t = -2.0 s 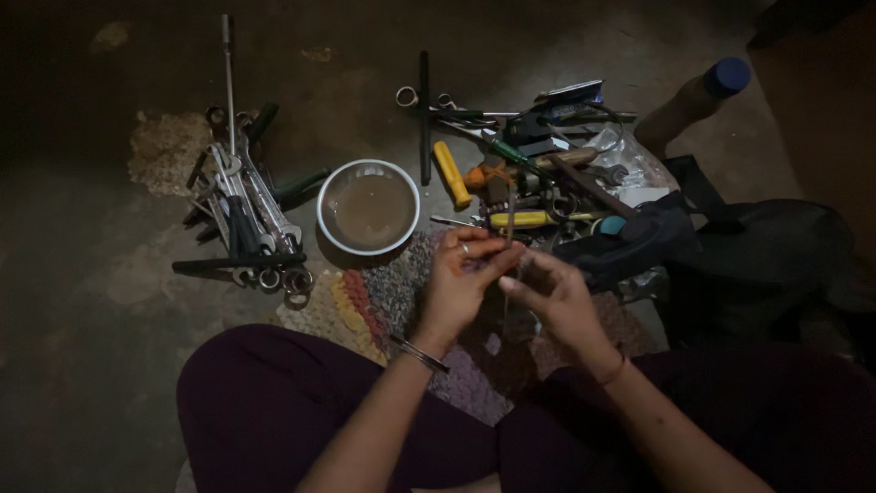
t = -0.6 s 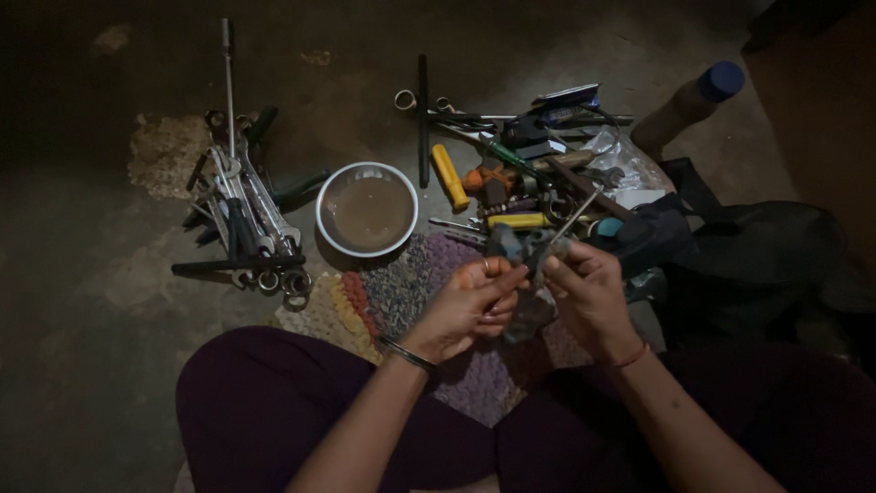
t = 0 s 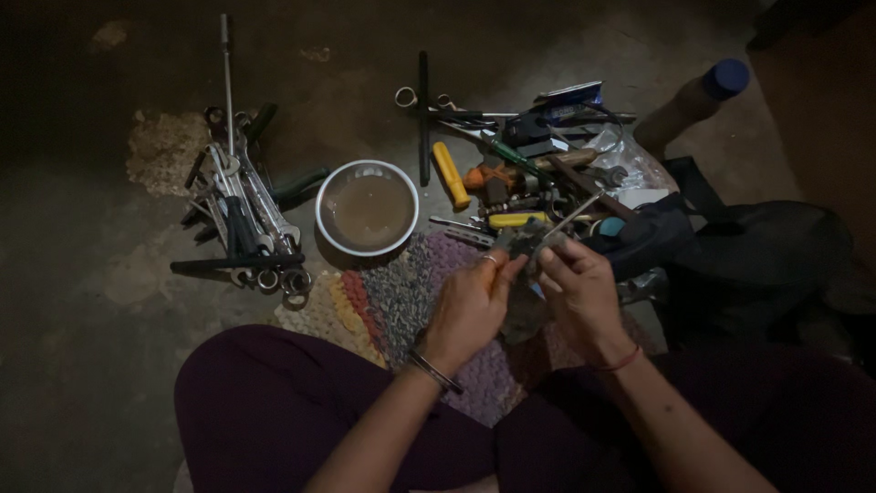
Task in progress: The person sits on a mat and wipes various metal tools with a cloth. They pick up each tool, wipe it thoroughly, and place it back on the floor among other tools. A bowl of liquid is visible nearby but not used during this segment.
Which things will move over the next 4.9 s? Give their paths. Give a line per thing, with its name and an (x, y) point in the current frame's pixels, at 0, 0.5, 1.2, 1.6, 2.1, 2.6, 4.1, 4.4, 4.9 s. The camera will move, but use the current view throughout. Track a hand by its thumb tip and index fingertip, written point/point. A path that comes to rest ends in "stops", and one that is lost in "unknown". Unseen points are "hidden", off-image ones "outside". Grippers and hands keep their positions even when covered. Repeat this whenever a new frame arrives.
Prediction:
double-ended screwdriver shaft with black collar: (534, 248) (537, 261) (534, 252) (537, 239) (549, 248) (537, 243) (512, 252) (527, 252) (527, 251)
left hand: (515, 262)/(508, 268) (515, 263)/(515, 302) (507, 257)/(503, 262) (514, 264)/(506, 269) (518, 268)/(518, 296) (518, 262)/(510, 272) (506, 241)/(495, 251) (517, 259)/(512, 252) (522, 261)/(515, 243)
right hand: (544, 249)/(534, 249) (560, 253)/(554, 264) (549, 242)/(547, 248) (525, 263)/(515, 270) (556, 258)/(556, 268) (534, 251)/(529, 260) (529, 261)/(519, 247) (552, 243)/(540, 233) (549, 235)/(541, 232)

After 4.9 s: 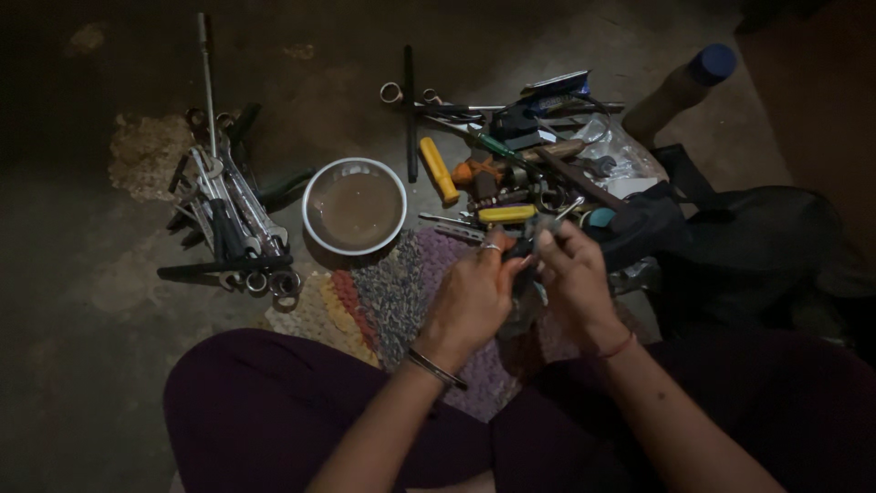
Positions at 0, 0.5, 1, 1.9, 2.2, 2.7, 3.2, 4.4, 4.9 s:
double-ended screwdriver shaft with black collar: (520, 248) (512, 258) (503, 255) (491, 268) (482, 265) (491, 265) (481, 254) (478, 253) (489, 252)
dirty grey-blue cloth: (526, 281) (523, 282) (532, 269) (539, 265) (531, 271) (534, 270) (530, 265) (528, 263) (522, 278)
left hand: (515, 259)/(507, 240) (500, 273)/(505, 249) (512, 261)/(504, 242) (509, 267)/(502, 264) (505, 263)/(497, 251) (510, 271)/(502, 250) (495, 262)/(489, 234) (488, 261)/(475, 237) (494, 259)/(488, 235)
right hand: (542, 232)/(533, 228) (533, 244)/(522, 242) (561, 216)/(554, 217) (582, 213)/(567, 216) (561, 227)/(546, 213) (562, 227)/(553, 235) (571, 215)/(553, 211) (568, 218)/(563, 200) (550, 233)/(546, 217)

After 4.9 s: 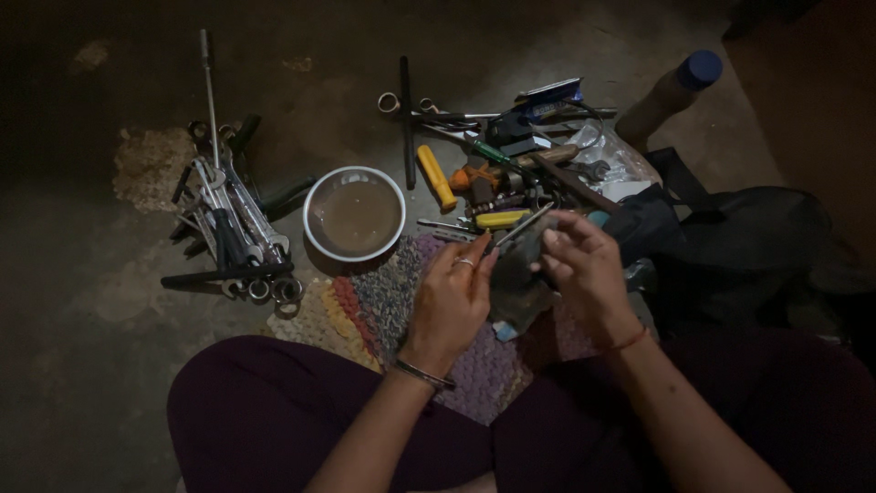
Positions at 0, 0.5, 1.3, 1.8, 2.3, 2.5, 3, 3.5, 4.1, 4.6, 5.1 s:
double-ended screwdriver shaft with black collar: (487, 252) (499, 261) (503, 261) (502, 256) (508, 263) (511, 260) (510, 259) (508, 266) (508, 262) (511, 250) (510, 252)
dirty grey-blue cloth: (520, 278) (533, 268) (535, 269) (521, 280) (525, 275) (526, 276) (532, 275) (538, 267) (529, 275) (519, 292) (514, 288)
left hand: (492, 259)/(486, 236) (502, 278)/(505, 250) (502, 274)/(501, 247) (503, 275)/(503, 237) (511, 278)/(518, 241) (508, 280)/(515, 239) (500, 287)/(522, 246) (511, 280)/(512, 252) (504, 266)/(507, 274) (513, 264)/(497, 257) (502, 266)/(495, 253)
right hand: (548, 233)/(543, 217) (579, 212)/(569, 214) (589, 213)/(573, 217) (548, 235)/(532, 229) (565, 231)/(546, 227) (566, 232)/(544, 228) (569, 226)/(551, 227) (582, 220)/(573, 223) (555, 230)/(546, 226) (531, 244)/(525, 239) (535, 248)/(517, 243)

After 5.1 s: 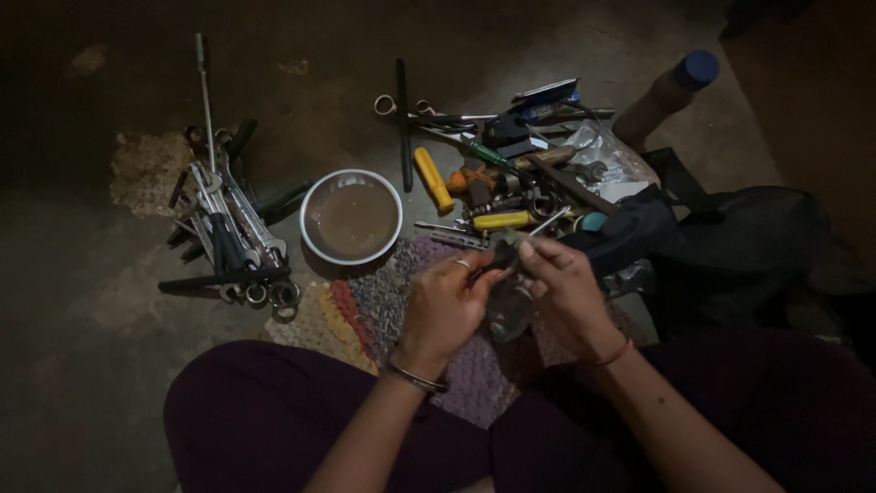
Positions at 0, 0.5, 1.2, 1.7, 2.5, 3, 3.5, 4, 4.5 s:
double-ended screwdriver shaft with black collar: (505, 256) (508, 272) (519, 258) (507, 264) (510, 260) (500, 253) (482, 236) (446, 235) (469, 245)
dirty grey-blue cloth: (509, 292) (514, 298) (516, 295) (507, 297) (520, 290) (537, 268) (513, 287) (527, 280) (508, 287)
left hand: (496, 270)/(490, 256) (494, 266)/(508, 291) (508, 265)/(512, 293) (503, 267)/(504, 293) (501, 284)/(499, 249) (499, 270)/(491, 254) (481, 246)/(481, 227) (454, 235)/(447, 223) (469, 251)/(461, 245)
right hand: (530, 251)/(512, 246) (527, 254)/(519, 255) (533, 250)/(533, 251) (516, 259)/(514, 259) (531, 243)/(523, 243) (605, 215)/(581, 212) (552, 228)/(525, 243) (578, 209)/(558, 241) (539, 248)/(517, 252)

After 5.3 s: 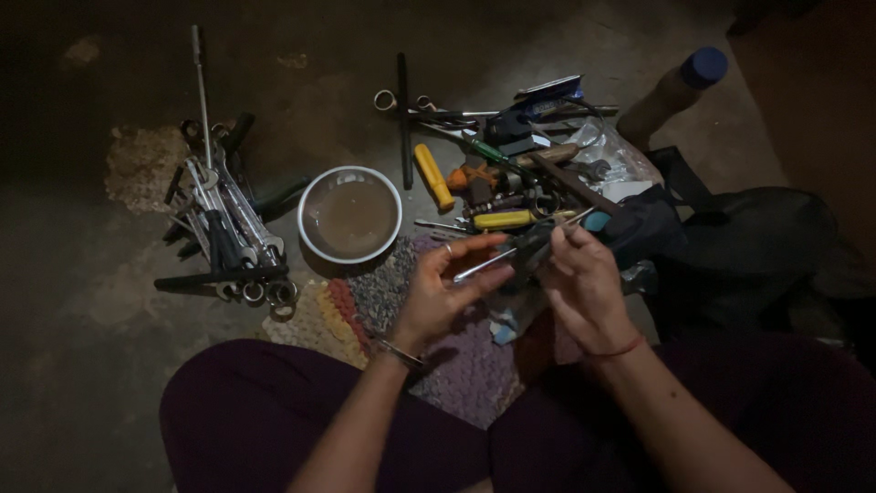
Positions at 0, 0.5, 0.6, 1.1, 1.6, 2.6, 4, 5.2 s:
double-ended screwdriver shaft with black collar: (530, 246) (516, 267) (516, 276) (510, 260) (513, 261) (510, 259) (504, 269) (507, 266)
dirty grey-blue cloth: (521, 278) (512, 290) (518, 293) (513, 291) (511, 297) (511, 297) (515, 291) (523, 286)
left hand: (505, 280)/(506, 243) (500, 262)/(515, 284) (497, 271)/(508, 299) (507, 276)/(501, 260) (514, 279)/(509, 282) (516, 275)/(514, 279) (514, 282)/(513, 270) (500, 285)/(509, 274)
right hand: (561, 234)/(550, 229) (527, 257)/(520, 249) (535, 261)/(529, 254) (529, 244)/(524, 237) (526, 250)/(520, 245) (519, 253)/(515, 245) (535, 246)/(528, 245) (544, 230)/(546, 240)

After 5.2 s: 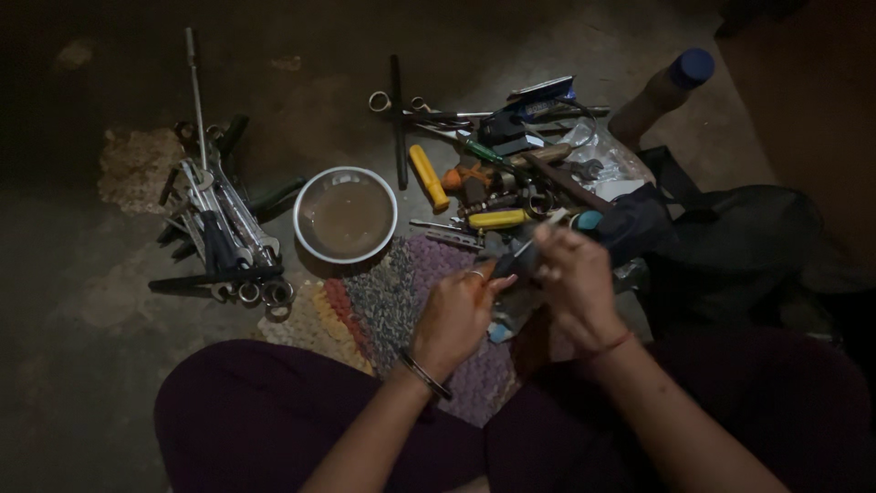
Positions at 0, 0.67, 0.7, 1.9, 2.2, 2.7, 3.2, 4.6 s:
dirty grey-blue cloth: (519, 288) (508, 293) (507, 293) (509, 290) (509, 282) (523, 273) (536, 270) (506, 295)
left hand: (496, 287)/(505, 275) (493, 269)/(498, 307) (498, 270)/(501, 304) (510, 282)/(497, 267) (485, 262)/(480, 242) (498, 281)/(491, 258) (507, 284)/(502, 258) (494, 262)/(507, 295)
right hand: (538, 231)/(541, 241) (524, 255)/(518, 252) (524, 253)/(519, 251) (523, 248)/(517, 245) (540, 233)/(519, 227) (558, 224)/(544, 230) (577, 217)/(578, 201) (525, 252)/(514, 249)

